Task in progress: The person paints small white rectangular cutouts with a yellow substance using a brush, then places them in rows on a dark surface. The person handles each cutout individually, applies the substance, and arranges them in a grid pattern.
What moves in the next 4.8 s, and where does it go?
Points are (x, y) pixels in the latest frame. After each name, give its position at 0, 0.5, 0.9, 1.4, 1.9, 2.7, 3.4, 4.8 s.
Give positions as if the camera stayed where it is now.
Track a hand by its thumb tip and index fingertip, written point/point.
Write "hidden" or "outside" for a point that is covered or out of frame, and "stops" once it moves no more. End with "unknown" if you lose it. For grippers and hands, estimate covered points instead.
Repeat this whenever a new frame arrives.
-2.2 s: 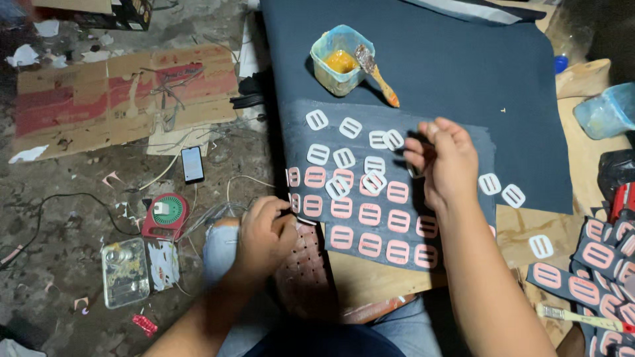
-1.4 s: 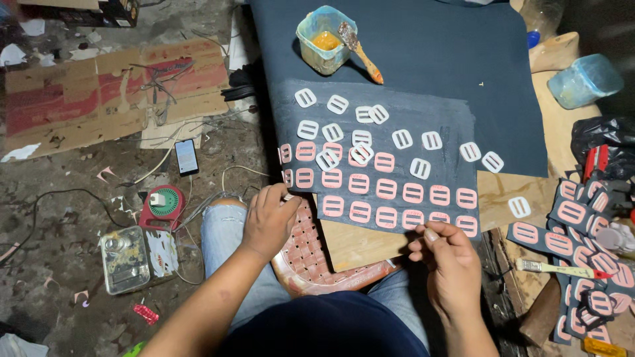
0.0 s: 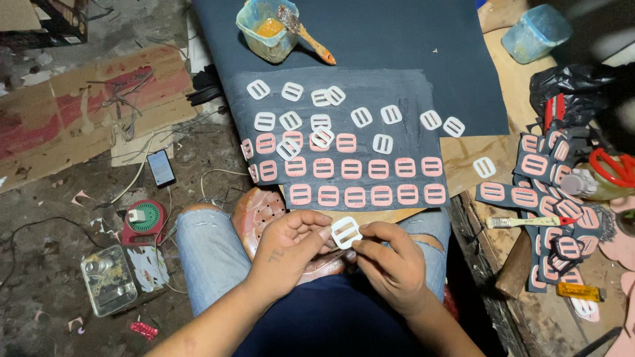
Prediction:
pink and white slotted cutout: (345, 233) (345, 244) (424, 170) (409, 183) (413, 186) (373, 149) stops
pink and white slotted cutout: (383, 144) (383, 144) (383, 144) (383, 144) (373, 138) (346, 179) stops
left hand: (325, 233)/(330, 226) (326, 241)/(335, 239) (319, 229)/(321, 216) (363, 171)/(370, 147) (369, 155)/(368, 125) (345, 194)/(334, 166) stops
right hand: (354, 254)/(357, 242) (359, 249)/(360, 238) (439, 180)/(448, 172) (424, 187)/(429, 183) (427, 191)/(432, 186) (383, 149)/(394, 149) stops

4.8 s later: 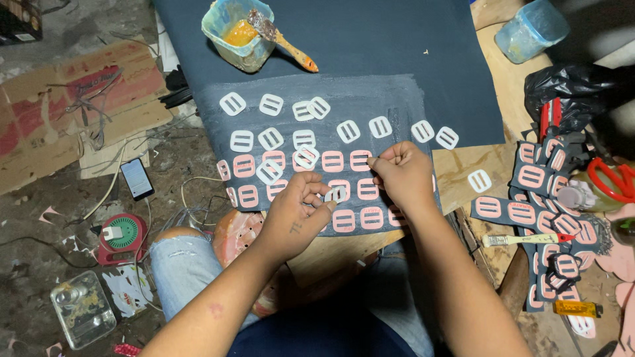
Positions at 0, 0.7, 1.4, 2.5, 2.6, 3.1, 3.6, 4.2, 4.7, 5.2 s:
pink and white slotted cutout: (335, 194) (336, 195) (344, 205) (396, 163) (392, 160) (387, 158) stops
left hand: (332, 208)/(321, 180) (335, 208)/(321, 180) (328, 205)/(334, 192) (345, 200)/(345, 186) (345, 200)/(345, 184) (345, 199)/(344, 183) (344, 200)/(344, 184) (369, 183)/(378, 160) stops
right hand: (371, 159)/(382, 159) (371, 160)/(374, 158) (358, 205)/(358, 198) (406, 155)/(411, 170) (399, 154)/(409, 172) (397, 152)/(399, 164) (398, 152)/(399, 165) (396, 151)/(398, 167) (398, 153)/(406, 163) (424, 148)/(430, 130)

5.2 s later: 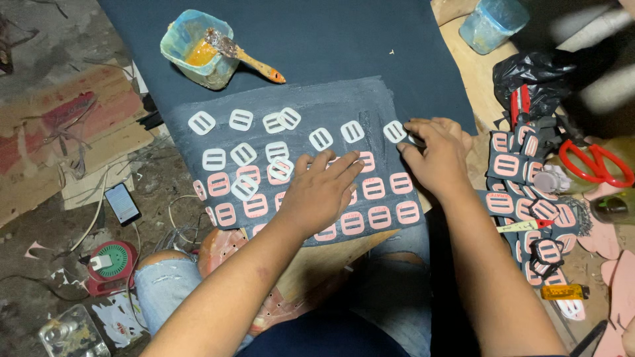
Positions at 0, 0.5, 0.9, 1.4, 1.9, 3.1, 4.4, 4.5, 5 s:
pink and white slotted cutout: (395, 131) (389, 142) (372, 172) (384, 171) (382, 168) (389, 156) stops
left hand: (350, 189)/(360, 164) (350, 190)/(359, 163) (364, 178)/(363, 171) (369, 173)/(369, 165) (372, 174)/(376, 165) (356, 183)/(361, 162) (364, 180)/(371, 160) (372, 181)/(377, 157) (376, 184)/(381, 159)
right hand: (403, 146)/(408, 128) (395, 148)/(394, 138) (382, 188)/(381, 175) (397, 170)/(397, 170) (391, 165)/(389, 159) (400, 156)/(417, 149) (396, 156)/(414, 152) stops

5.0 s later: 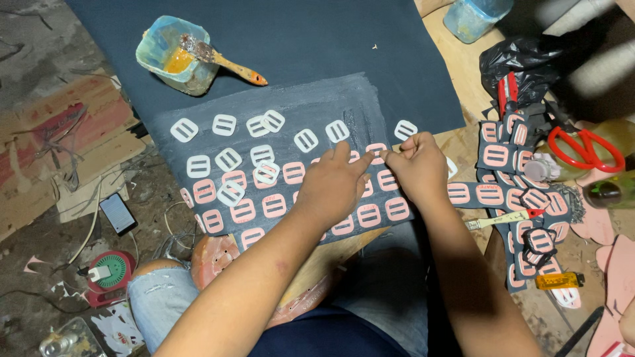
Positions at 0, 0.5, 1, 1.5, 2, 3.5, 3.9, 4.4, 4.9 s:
pink and white slotted cutout: (405, 130) (406, 131) (386, 132) (382, 122) (374, 128) stops
pink and white slotted cutout: (337, 131) (337, 131) (337, 131) (337, 131) (337, 131) (337, 131) (337, 131) (335, 115) (344, 133)
pink and white slotted cutout: (451, 168) hidden hidden hidden hidden hidden (415, 144) (420, 144) hidden
left hand: (367, 181)/(371, 155) (365, 181)/(362, 147) (356, 170)/(348, 149) (355, 172)/(346, 150) (355, 173)/(346, 150) (355, 174)/(348, 155) (338, 144)/(336, 127) (327, 128)/(329, 119) (334, 120)/(338, 116)
right hand: (383, 153)/(405, 150) (408, 138)/(423, 128) (397, 137)/(398, 132) (392, 121)/(394, 122) (384, 127)/(400, 113) (379, 126)/(393, 120) (415, 101)/(419, 95) (422, 107)/(424, 101) (397, 124)/(401, 113)

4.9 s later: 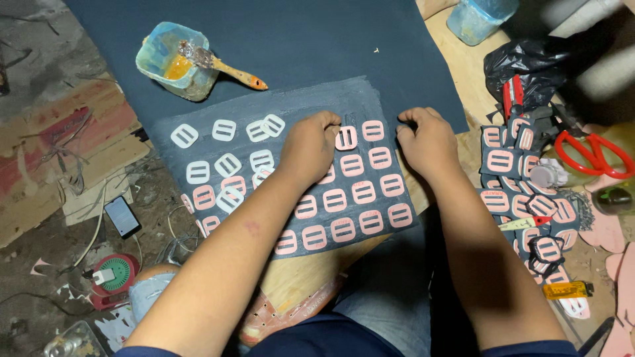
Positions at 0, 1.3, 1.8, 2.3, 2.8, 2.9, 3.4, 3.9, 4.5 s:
pink and white slotted cutout: (308, 145) (308, 145) (308, 145) (308, 145) (308, 145) (308, 145) (314, 144) (323, 138) (323, 143)
pink and white slotted cutout: hidden (456, 138) (455, 139) (432, 137) (424, 137) (427, 132) (410, 136) (415, 132) (422, 127)
left hand: (336, 124)/(339, 119) (337, 125)/(338, 130) (336, 127)/(337, 132) (336, 127)/(337, 133) (307, 100)/(309, 93) (297, 105)/(297, 97) (311, 152)/(307, 147) (308, 140)/(321, 133) (318, 136)/(311, 128)
right hand: (399, 127)/(404, 116) (398, 132)/(404, 121) (394, 132)/(401, 122) (354, 137)/(384, 106) (350, 136)/(382, 96) (354, 129)/(379, 93) (342, 141)/(346, 127) (332, 135)/(330, 133) (361, 129)/(362, 115)

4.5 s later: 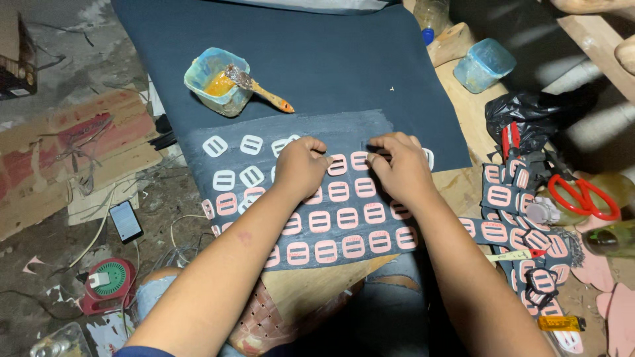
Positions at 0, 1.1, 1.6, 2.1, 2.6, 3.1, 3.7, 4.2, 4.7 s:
pink and white slotted cutout: hidden hidden hidden (287, 192) (287, 190) (285, 201) (268, 197) (298, 176) (316, 164)
pink and white slotted cutout: (283, 173) (283, 173) (283, 173) (283, 173) (283, 173) (292, 170) (301, 167) (323, 218) (324, 223)
pink and white slotted cutout: (428, 159) (419, 161) (399, 161) (390, 153) (356, 158) (365, 161) (363, 162) (371, 184) (396, 181)
left hand: (330, 159)/(324, 151) (327, 156)/(326, 161) (318, 150)/(318, 149) (279, 149)/(279, 137) (293, 199)/(281, 174) (287, 212)/(276, 198) (259, 205)/(265, 194) (290, 174)/(293, 169) (306, 164)/(306, 160)
right hand: (372, 156)/(374, 143) (359, 164)/(358, 153) (346, 181)/(333, 169) (335, 171)/(328, 160) (302, 177)/(295, 159) (310, 176)/(308, 162) (310, 168)/(313, 166) (330, 211)/(324, 203) (351, 187)/(345, 178)

